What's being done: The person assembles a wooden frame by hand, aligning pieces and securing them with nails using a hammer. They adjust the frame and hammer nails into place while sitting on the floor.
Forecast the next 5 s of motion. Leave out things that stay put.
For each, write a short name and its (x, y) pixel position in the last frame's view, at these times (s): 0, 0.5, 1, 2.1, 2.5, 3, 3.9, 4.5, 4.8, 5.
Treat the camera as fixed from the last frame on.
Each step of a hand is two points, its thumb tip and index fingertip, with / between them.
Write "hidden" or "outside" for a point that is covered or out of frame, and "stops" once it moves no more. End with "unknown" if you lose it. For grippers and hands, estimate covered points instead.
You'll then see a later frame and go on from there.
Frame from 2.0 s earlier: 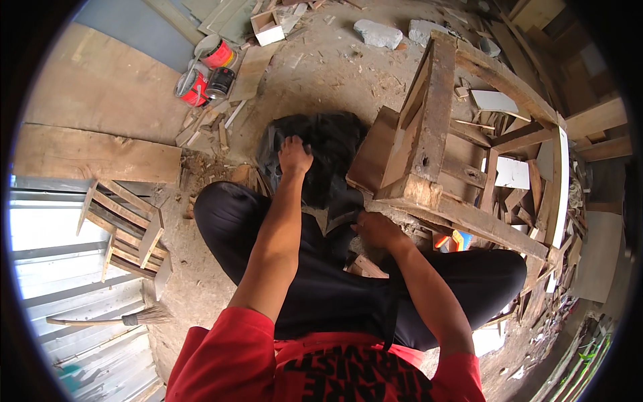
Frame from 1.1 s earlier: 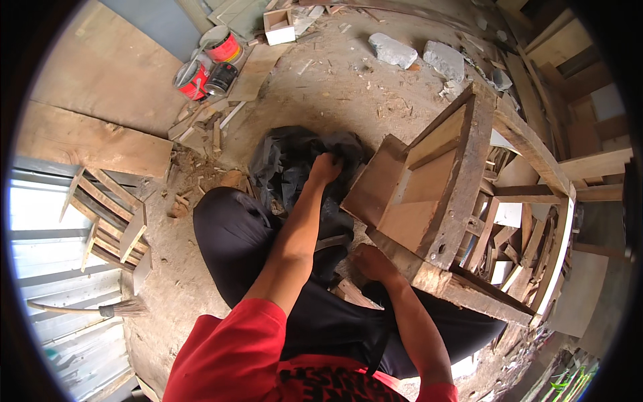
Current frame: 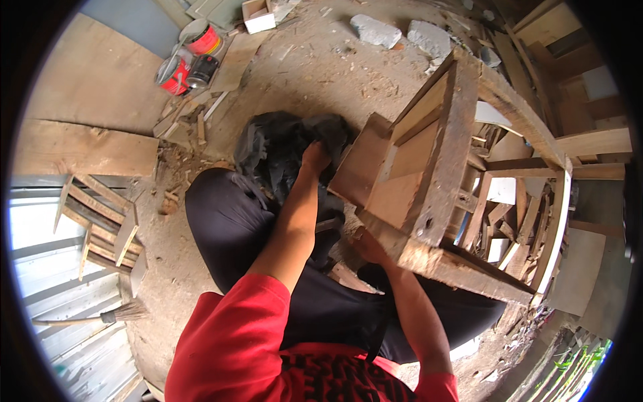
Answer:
left hand: (325, 150)/(327, 143) (297, 168)/(299, 165) (310, 145)/(309, 147) (310, 177)/(314, 167) (312, 179)/(310, 168) (312, 180)/(310, 170) (309, 167)/(301, 161) (316, 180)/(312, 171) (306, 170)/(302, 172) (305, 151)/(298, 147)
right hand: (353, 238)/(356, 235) (335, 235)/(343, 231) (340, 232)/(348, 227) (348, 233)/(356, 228) (346, 233)/(353, 228) (346, 235)/(354, 229) (345, 233)/(353, 229) (345, 233)/(354, 230) (335, 231)/(345, 225) (331, 240)/(337, 227)

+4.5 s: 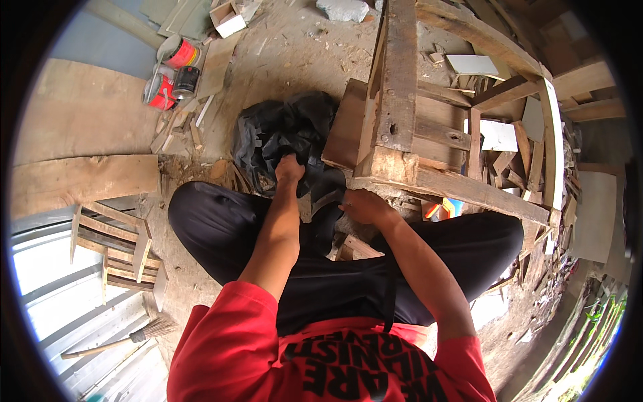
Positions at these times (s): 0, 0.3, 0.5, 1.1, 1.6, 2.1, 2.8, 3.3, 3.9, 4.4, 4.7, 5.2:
small metal nail: hidden hidden (276, 132) (390, 246) hidden hidden hidden (517, 199) (543, 199) (514, 204) hidden hidden
left hand: (300, 166)/(294, 159) (285, 158)/(282, 161) (273, 138)/(265, 137) (371, 248)/(371, 247) (505, 230)/(513, 225) (496, 211)/(518, 184) (488, 201)/(499, 176) (487, 192)/(499, 175) (483, 191)/(501, 168) (481, 204)/(495, 171) (492, 206)/(498, 170) (499, 207)/(497, 174)
right hand: (340, 207)/(349, 202) (329, 207)/(337, 199) (324, 217)/(327, 202) (404, 259)/(415, 248) (492, 247)/(508, 243) (520, 223)/(540, 220) (519, 209)/(537, 210) (520, 211)/(537, 211) (550, 211)/(558, 203) (515, 210)/(532, 208) stops

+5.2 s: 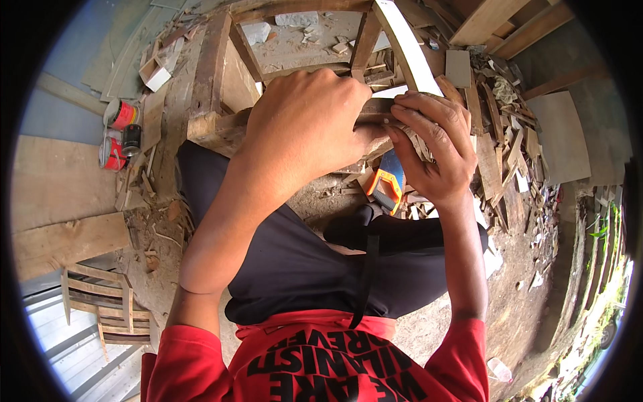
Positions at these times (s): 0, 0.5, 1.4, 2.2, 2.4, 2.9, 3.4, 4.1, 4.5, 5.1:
small brown wooden stool: (340, 161) (340, 161) (340, 161) (340, 161) (340, 161) (340, 161) (340, 161) (340, 161) (340, 161) (316, 126)
small metal nail: hidden hidden hidden (376, 100) (372, 86) (372, 86) (368, 91) (355, 96) (332, 108) (320, 78)
left hand: (373, 132)/(356, 104) (367, 130)/(357, 103) (343, 134)/(335, 99) (336, 130)/(327, 106) (347, 131)/(343, 102) (346, 108)/(354, 96) (345, 106)/(355, 94) (348, 99)/(353, 92) (340, 104)/(345, 97) (332, 86)/(333, 80)
right hand: (393, 129)/(396, 111) (389, 121)/(396, 109) (391, 118)/(390, 106) (391, 94)/(395, 79) (392, 98)/(393, 81) (397, 94)/(393, 77) (393, 96)/(387, 79) (535, 128)/(519, 114) (420, 190)/(426, 199) (358, 127)/(347, 139)

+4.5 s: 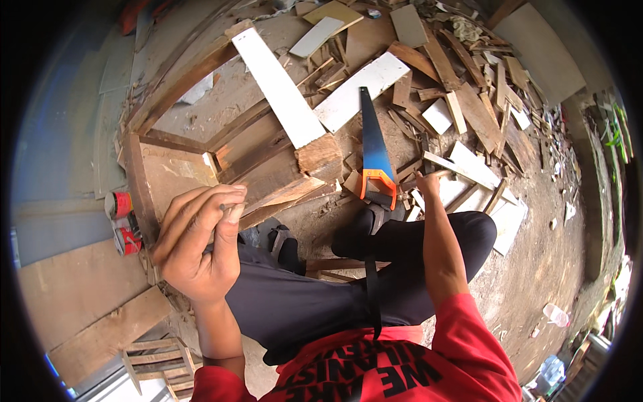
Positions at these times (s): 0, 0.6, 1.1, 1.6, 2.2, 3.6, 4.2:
wooden frame with a white slat: (236, 136) (236, 136) (213, 136) (185, 127) (255, 107) (273, 135) (273, 131)
small brown wooden stool: (271, 166) (273, 169) (277, 191) (362, 101) (445, 102) stops
small metal nail: (229, 206) (201, 190) (99, 119) hidden hidden hidden hidden
left hand: (236, 197)/(236, 188) (213, 194)/(216, 180) (108, 120)/(111, 109) unknown
right hand: (420, 170)/(430, 177) (327, 138)/(325, 150) (321, 132)/(321, 148) (416, 91)/(406, 107) (464, 159)/(452, 162) (426, 174)/(428, 179) (421, 172)/(424, 176)

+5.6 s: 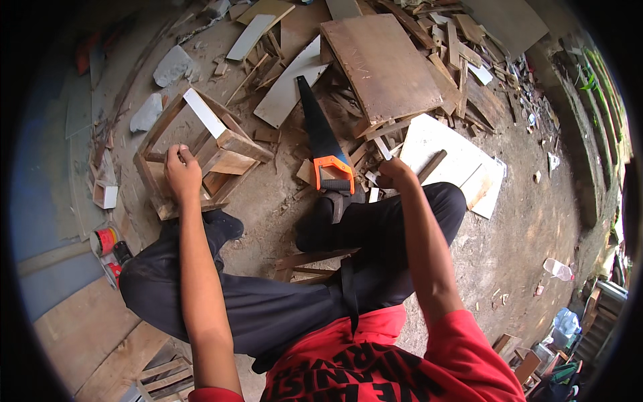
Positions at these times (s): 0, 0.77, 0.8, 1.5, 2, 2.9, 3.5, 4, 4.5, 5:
claw hammer with wooden handle: (382, 181) (346, 182) (336, 182) (280, 129) (283, 137) (255, 159) (255, 166) (254, 167) (253, 168) (225, 162)
left hand: (183, 146)/(181, 147) (185, 157)/(183, 154) (186, 156)/(184, 153) (203, 164)/(205, 161) (201, 164)/(200, 160) (204, 167)/(200, 162) (200, 171)/(197, 164) stops
right hand: (383, 177)/(390, 178) (380, 179)/(373, 174) (375, 184)/(366, 177) (290, 172)/(295, 171) (293, 174)/(298, 172) (274, 196)/(285, 201) (278, 202)/(291, 205) (276, 203)/(290, 207) (276, 205)/(290, 209) (254, 208)/(272, 210)

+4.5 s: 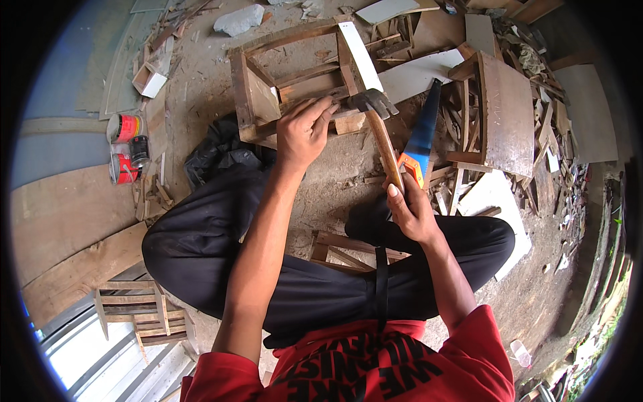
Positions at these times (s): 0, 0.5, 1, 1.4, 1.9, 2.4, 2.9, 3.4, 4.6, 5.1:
claw hammer with wooden handle: (382, 139) (380, 119) (380, 124) (389, 120) (405, 121) (465, 137) (526, 175) (509, 169) (479, 198) (466, 206)
small metal nail: (336, 104) (337, 103) (340, 104) (340, 104) (331, 98) (407, 124) (489, 190) (484, 186) hidden hidden
left hand: (332, 107)/(328, 99) (331, 109)/(332, 99) (333, 111)/(334, 102) (335, 112)/(335, 102) (330, 103)/(329, 98) (402, 120)/(407, 105) (487, 184)/(482, 179) (483, 189)/(485, 184) (478, 167)/(489, 153) (462, 160)/(461, 154)
right hand: (389, 188)/(393, 198) (393, 187)/(397, 195) (395, 189)/(400, 197) (398, 192)/(401, 199) (404, 182)/(402, 188) (433, 177)/(440, 181) (499, 197)/(506, 200) (487, 185)/(492, 190) (467, 215)/(460, 218) (455, 215)/(457, 222)

